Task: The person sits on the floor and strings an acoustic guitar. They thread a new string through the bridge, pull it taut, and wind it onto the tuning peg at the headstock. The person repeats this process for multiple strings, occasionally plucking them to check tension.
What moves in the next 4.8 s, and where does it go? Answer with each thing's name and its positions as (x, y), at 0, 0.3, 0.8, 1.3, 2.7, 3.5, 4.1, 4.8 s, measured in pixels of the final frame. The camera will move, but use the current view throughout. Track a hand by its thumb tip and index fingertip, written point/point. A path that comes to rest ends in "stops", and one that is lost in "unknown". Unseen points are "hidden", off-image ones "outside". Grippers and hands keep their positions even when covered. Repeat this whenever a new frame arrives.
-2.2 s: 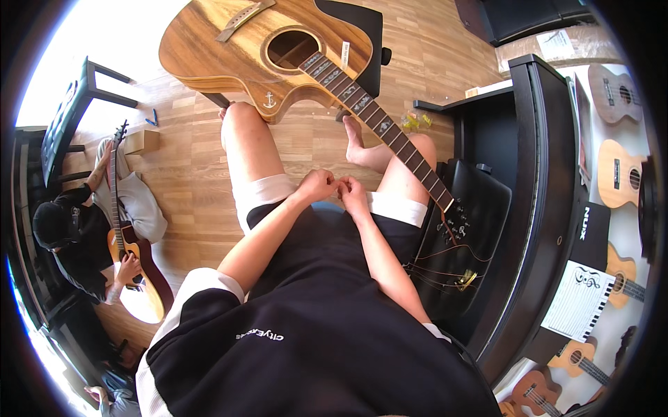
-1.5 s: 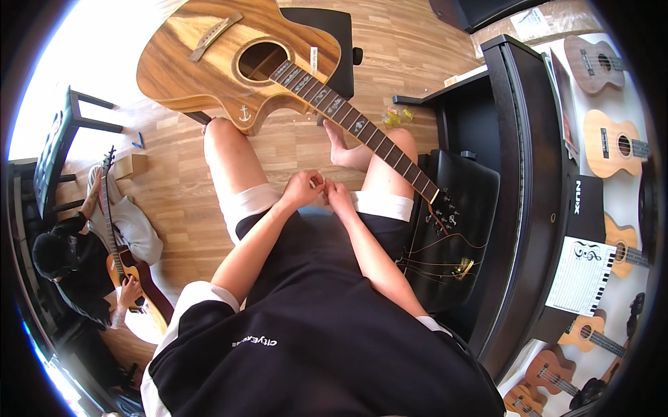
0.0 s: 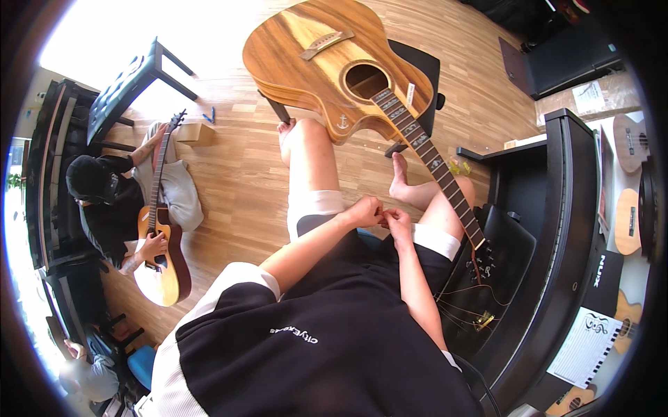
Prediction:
bronze guitar string: (382, 216) (381, 214) (385, 211) (384, 215) (438, 212) (467, 237) (429, 220) (495, 241)
left hand: (381, 218)/(378, 215) (379, 215)/(378, 212) (380, 212)/(381, 210) (380, 219)/(377, 217) (283, 99)/(282, 98) (318, 112)/(321, 115) (329, 164)/(329, 155) (479, 246)/(485, 241)
right hand: (384, 212)/(383, 212) (382, 212)/(381, 213) (385, 209)/(383, 210) (385, 216)/(383, 216) (517, 310)/(515, 309) (508, 301)/(507, 298) (487, 253)/(487, 249) (489, 242)/(483, 248)

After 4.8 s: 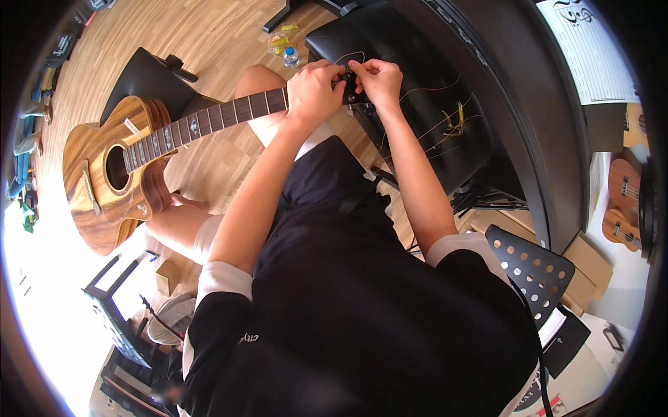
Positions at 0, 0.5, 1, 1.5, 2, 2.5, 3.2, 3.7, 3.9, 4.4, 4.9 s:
bronze guitar string: (353, 56) (350, 56) (352, 54) (353, 56) (352, 56) (347, 55) (348, 61) (346, 75) (331, 80) (246, 171) (168, 192)
left hand: (342, 83)/(342, 71) (343, 81)/(343, 71) (343, 82)/(342, 71) (342, 82)/(342, 72) (342, 83)/(343, 73) (340, 81)/(339, 72) (340, 76)/(338, 70) (339, 79)/(339, 70) (319, 77)/(320, 71) (183, 267)/(188, 272) (114, 284)/(121, 287)
right hand: (349, 63)/(356, 73) (349, 67)/(355, 73) (350, 65)/(354, 72) (349, 68)/(352, 74) (351, 71)/(348, 71) (352, 74)/(347, 72) (347, 79)/(349, 74) (348, 82)/(350, 80) (343, 80)/(349, 80) (356, 75)/(363, 79) (368, 69)/(374, 71)

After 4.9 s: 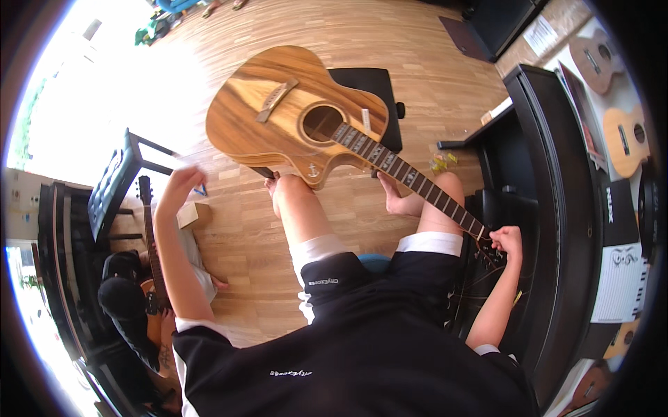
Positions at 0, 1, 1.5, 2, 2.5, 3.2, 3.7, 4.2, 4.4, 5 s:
bronze guitar string: (339, 186) (374, 141) (400, 151) (410, 162) (457, 204) (464, 210) (417, 165) (381, 153) (394, 160) (394, 163)
left hand: (202, 174)/(202, 184) (279, 87)/(279, 83) (264, 90)/(262, 88) (275, 84)/(266, 68) (497, 293)/(501, 295) (470, 315)/(476, 313) (491, 327)/(498, 324) (268, 100)/(267, 96) (267, 91)/(264, 88) (276, 87)/(273, 83)
right hand: (490, 234)/(493, 237) (494, 237)/(496, 240) (486, 231)/(487, 236) (482, 226)/(484, 228) (476, 224)/(476, 225) (477, 230)/(475, 233) (481, 225)/(480, 227) (492, 233)/(496, 231) (494, 237)/(497, 235) (496, 243)/(498, 242)

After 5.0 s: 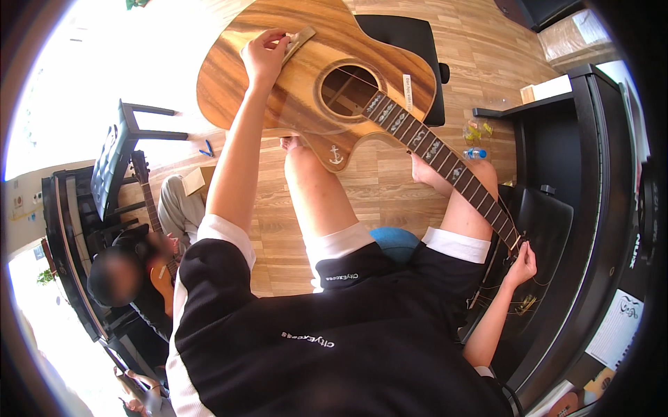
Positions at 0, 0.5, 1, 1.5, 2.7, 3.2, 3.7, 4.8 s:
bronze guitar string: (428, 130) (426, 133) (430, 136) (440, 144) (453, 153) (455, 159) (442, 149) (448, 147)
left hand: (286, 38)/(283, 33) (284, 42)/(284, 40) (285, 40)/(282, 39) (284, 40)/(280, 37) (275, 46)/(265, 33) (287, 65)/(275, 47) (331, 99)/(323, 88) (343, 162)/(341, 133)
right hand: (524, 244)/(526, 242) (523, 242)/(525, 239) (522, 242)/(524, 240) (519, 237)/(521, 238) (517, 233)/(518, 236) (517, 233)/(519, 233) (517, 231)/(518, 233) (518, 226)/(519, 227)

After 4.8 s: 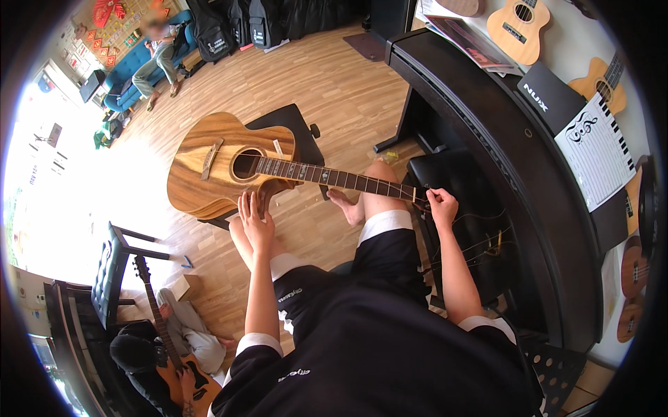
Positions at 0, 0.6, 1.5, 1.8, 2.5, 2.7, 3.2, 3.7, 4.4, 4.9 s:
left hand: (264, 214)/(254, 193) (256, 204)/(252, 195) (390, 199)/(397, 185) (394, 176)/(402, 166) (379, 162)/(394, 151) (363, 165)/(378, 154) (336, 147)/(352, 138) (161, 123)/(169, 102) (416, 199)/(420, 190) (424, 195)/(422, 193)

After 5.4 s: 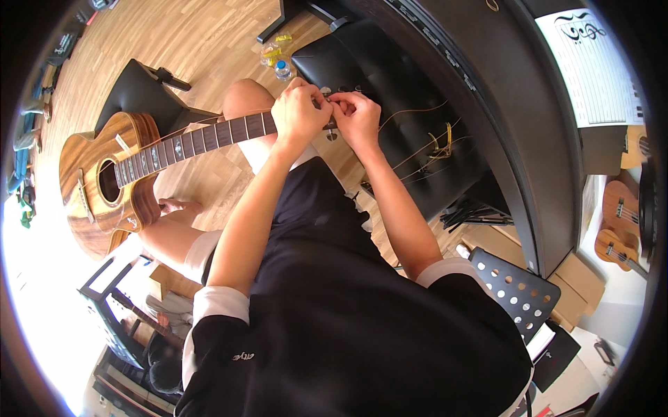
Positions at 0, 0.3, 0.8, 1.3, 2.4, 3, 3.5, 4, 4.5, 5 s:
bronze guitar string: (204, 120) (200, 122) (187, 130) (188, 124) (189, 131) (187, 130) (188, 128) (195, 134) (194, 121) (204, 122)
left hand: (324, 101)/(319, 100) (322, 102)/(312, 96) (322, 99)/(316, 94) (319, 101)/(316, 98) (324, 101)/(318, 97) (318, 101)/(309, 96) (325, 104)/(316, 97) (134, 185)/(131, 184) (105, 188)/(94, 188) (97, 189)/(93, 189)

